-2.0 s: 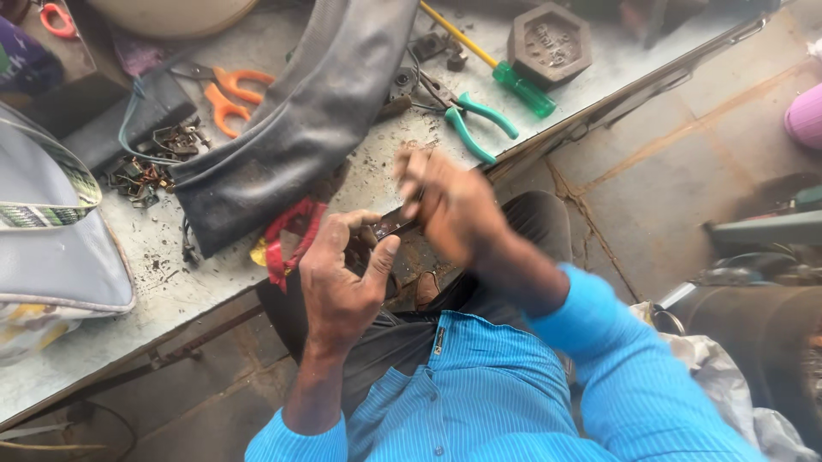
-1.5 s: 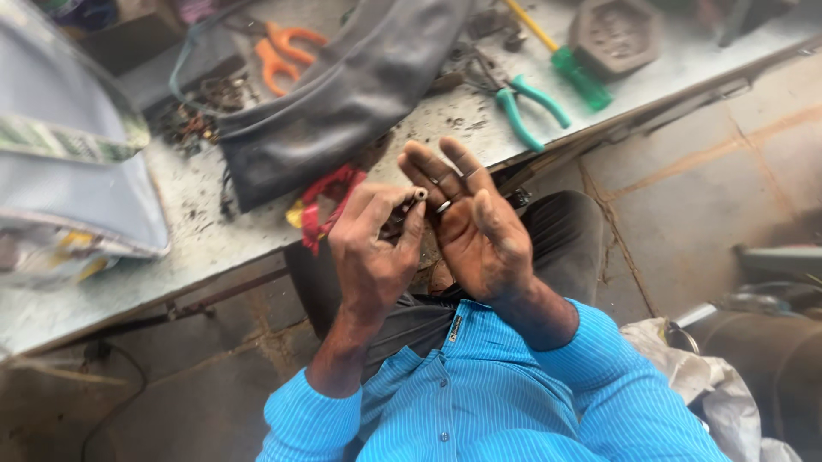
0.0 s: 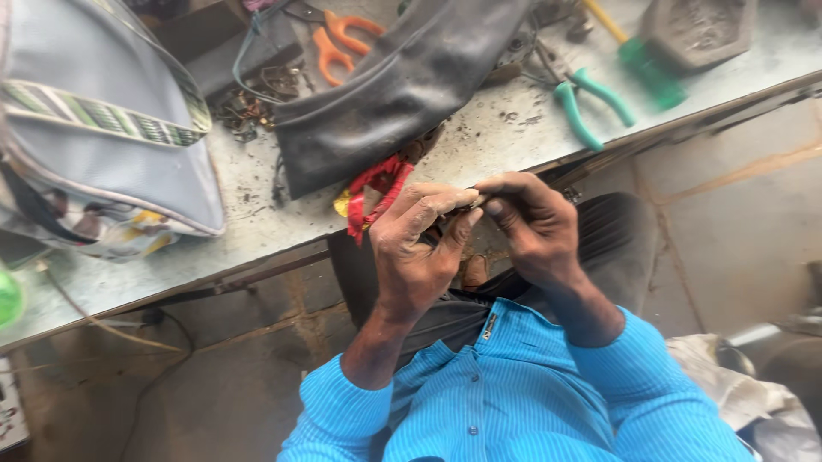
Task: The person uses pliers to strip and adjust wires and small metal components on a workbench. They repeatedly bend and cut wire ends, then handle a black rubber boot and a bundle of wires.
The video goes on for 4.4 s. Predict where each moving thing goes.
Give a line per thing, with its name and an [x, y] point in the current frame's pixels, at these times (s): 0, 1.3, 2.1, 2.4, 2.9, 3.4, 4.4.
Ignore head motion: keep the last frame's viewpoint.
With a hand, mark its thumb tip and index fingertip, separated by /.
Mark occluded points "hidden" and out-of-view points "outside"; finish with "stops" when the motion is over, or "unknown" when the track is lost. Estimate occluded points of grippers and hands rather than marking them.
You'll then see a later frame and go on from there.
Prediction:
pliers with red and yellow taped handles: [381, 184] [381, 184] [381, 184] [381, 184] [381, 184] [381, 184] [430, 190]
small dark electrical component with metal pins: [460, 209] [432, 210] [344, 170] [303, 196] [309, 206] [340, 211] [399, 221]
left hand: [479, 213]/[471, 195] [453, 206]/[444, 203] [365, 166]/[362, 162] [310, 187]/[298, 187] [320, 201]/[306, 201] [257, 185]/[253, 170] [416, 229]/[408, 211]
right hand: [487, 205]/[482, 187] [498, 180]/[500, 172] [444, 218]/[454, 207] [301, 121]/[283, 113] [341, 17]/[329, 15] [521, 127]/[527, 126] [423, 222]/[405, 210]

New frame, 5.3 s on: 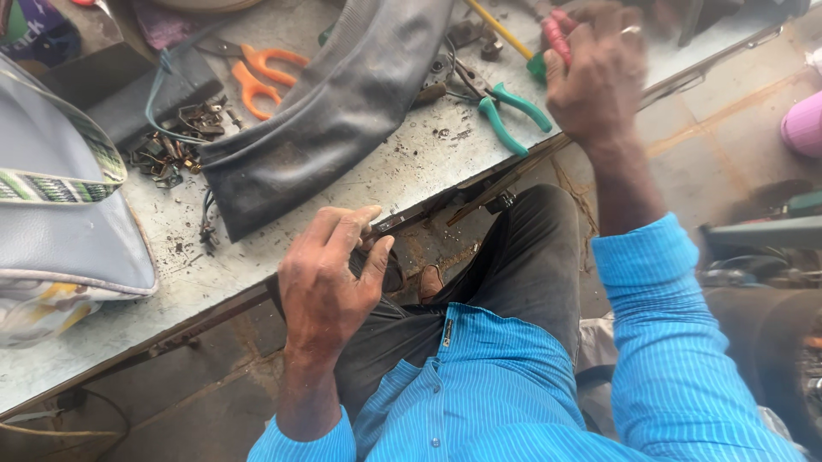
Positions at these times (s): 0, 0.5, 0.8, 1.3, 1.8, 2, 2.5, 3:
pliers with red and yellow taped handles: [559, 36] [577, 67] stops
small dark electrical component with metal pins: [367, 236] [365, 233] [359, 236] [381, 235] [382, 238] [385, 242] hidden hidden
left hand: [390, 240]/[374, 211] [390, 241]/[376, 211] [388, 238]/[373, 208] [407, 241]/[393, 213] [410, 243]/[396, 213] [407, 247]/[397, 220] unknown
right hand: [553, 60]/[566, 40] [481, 36]/[470, 15] [537, 26]/[535, 29] [508, 46]/[487, 47] [509, 62]/[494, 55] [553, 87]/[541, 75] [785, 386]/[803, 390] outside

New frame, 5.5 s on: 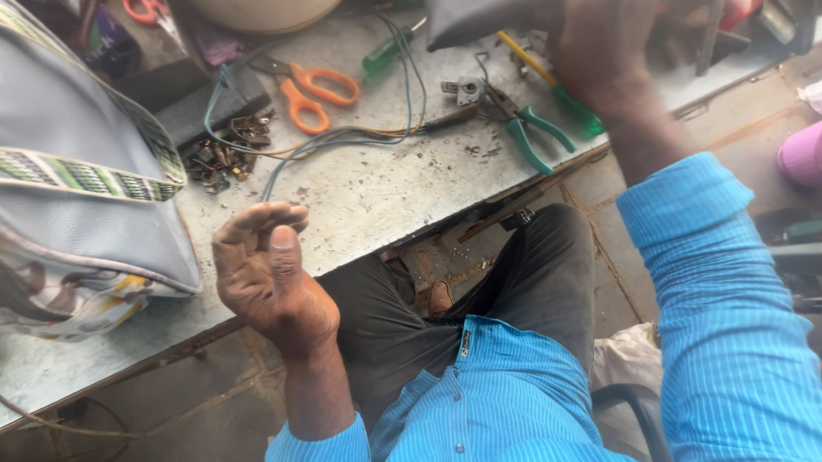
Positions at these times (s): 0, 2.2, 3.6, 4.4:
black rubber tube piece: hidden hidden outside [422, 75]
bundle of blue and yellow wires with plug end: [327, 136] hidden [281, 228] [301, 226]
left hand: [286, 229]/[261, 215] [323, 277]/[289, 223] [309, 234]/[337, 227] [334, 226]/[343, 209]

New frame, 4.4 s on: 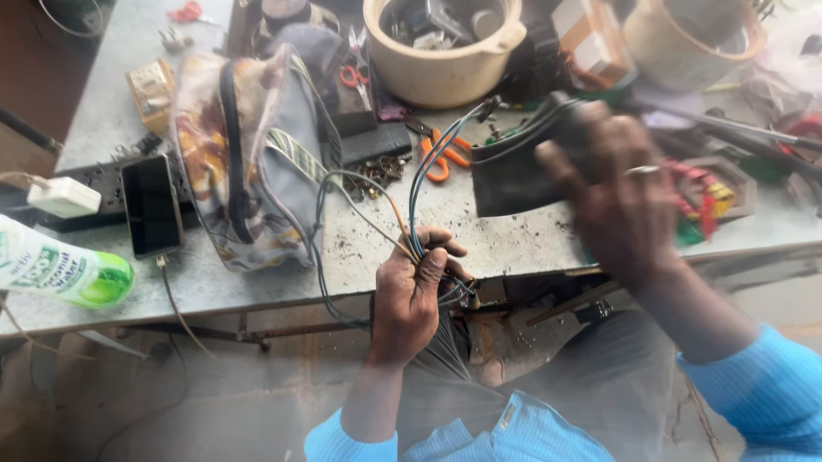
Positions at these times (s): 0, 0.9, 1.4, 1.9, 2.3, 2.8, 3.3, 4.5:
black rubber tube piece: [539, 160] [568, 143] [572, 157] stops
bundle of blue and yellow wires with plug end: [411, 246] [406, 251] [437, 264] [501, 283] [510, 310] [508, 307] [495, 302] [479, 290]
left hand: [440, 249]/[450, 241] [437, 253]/[445, 245] [469, 271]/[477, 263] [533, 312]/[529, 287] [553, 323]/[547, 300] [545, 308]/[545, 292] [520, 302]/[534, 312] [496, 285]/[506, 270]
right hand: [585, 172]/[548, 147] [631, 163]/[607, 114] [611, 179]/[604, 157] [631, 230]/[622, 212] [574, 298]/[570, 279] [580, 289]/[568, 290] [577, 282]/[553, 289] [624, 232]/[639, 222]

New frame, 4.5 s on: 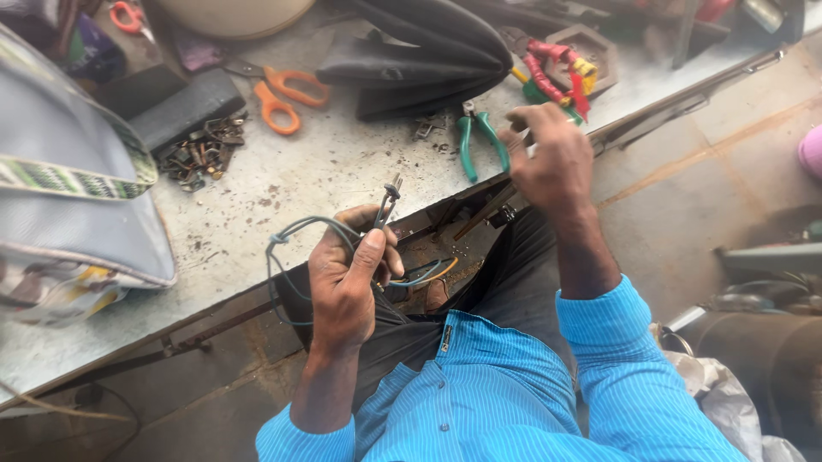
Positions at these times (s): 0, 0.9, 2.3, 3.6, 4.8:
teal-handled needle-nose pliers: [474, 124] [479, 228] [445, 250] [445, 288] [449, 314]
bundle of blue and yellow wires with plug end: [360, 246] [333, 252] [357, 265] [360, 273] [357, 264]
left hand: [376, 235]/[384, 214] [353, 224]/[365, 208] [388, 242]/[393, 230] [399, 240]/[417, 236] [376, 231]/[416, 226]
right hand: [501, 130]/[513, 115] [487, 242]/[489, 210] [447, 269]/[428, 248] [467, 298]/[443, 319] [474, 335]/[444, 351]

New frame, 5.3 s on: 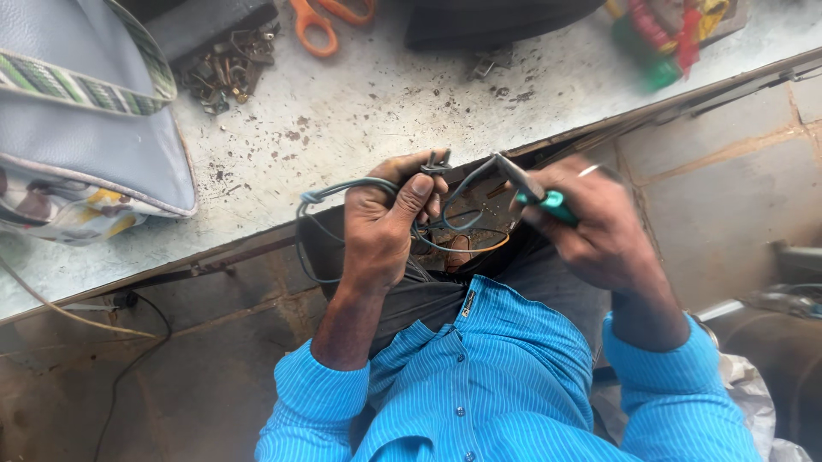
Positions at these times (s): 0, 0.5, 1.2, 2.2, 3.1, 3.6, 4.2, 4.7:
teal-handled needle-nose pliers: [539, 195] [572, 189] [505, 245] [512, 227] [515, 221] [519, 211] [515, 228] [512, 232]
bundle of blue and yellow wires with plug end: [392, 208] [388, 204] [392, 204] [404, 213] [407, 207] [412, 206] [401, 210] [410, 212]
left hand: [427, 180]/[440, 156] [409, 175]/[425, 152] [424, 182]/[427, 171] [446, 207]/[458, 175] [447, 188]/[443, 229] [444, 189]/[442, 233] [442, 191]/[443, 227] [455, 190]/[450, 228]
right hand: [528, 214]/[518, 190] [576, 199]/[566, 171] [507, 262]/[482, 236] [500, 252]/[485, 245] [507, 228]/[505, 203] [511, 195]/[516, 180] [511, 251]/[488, 235] [498, 257]/[498, 247]

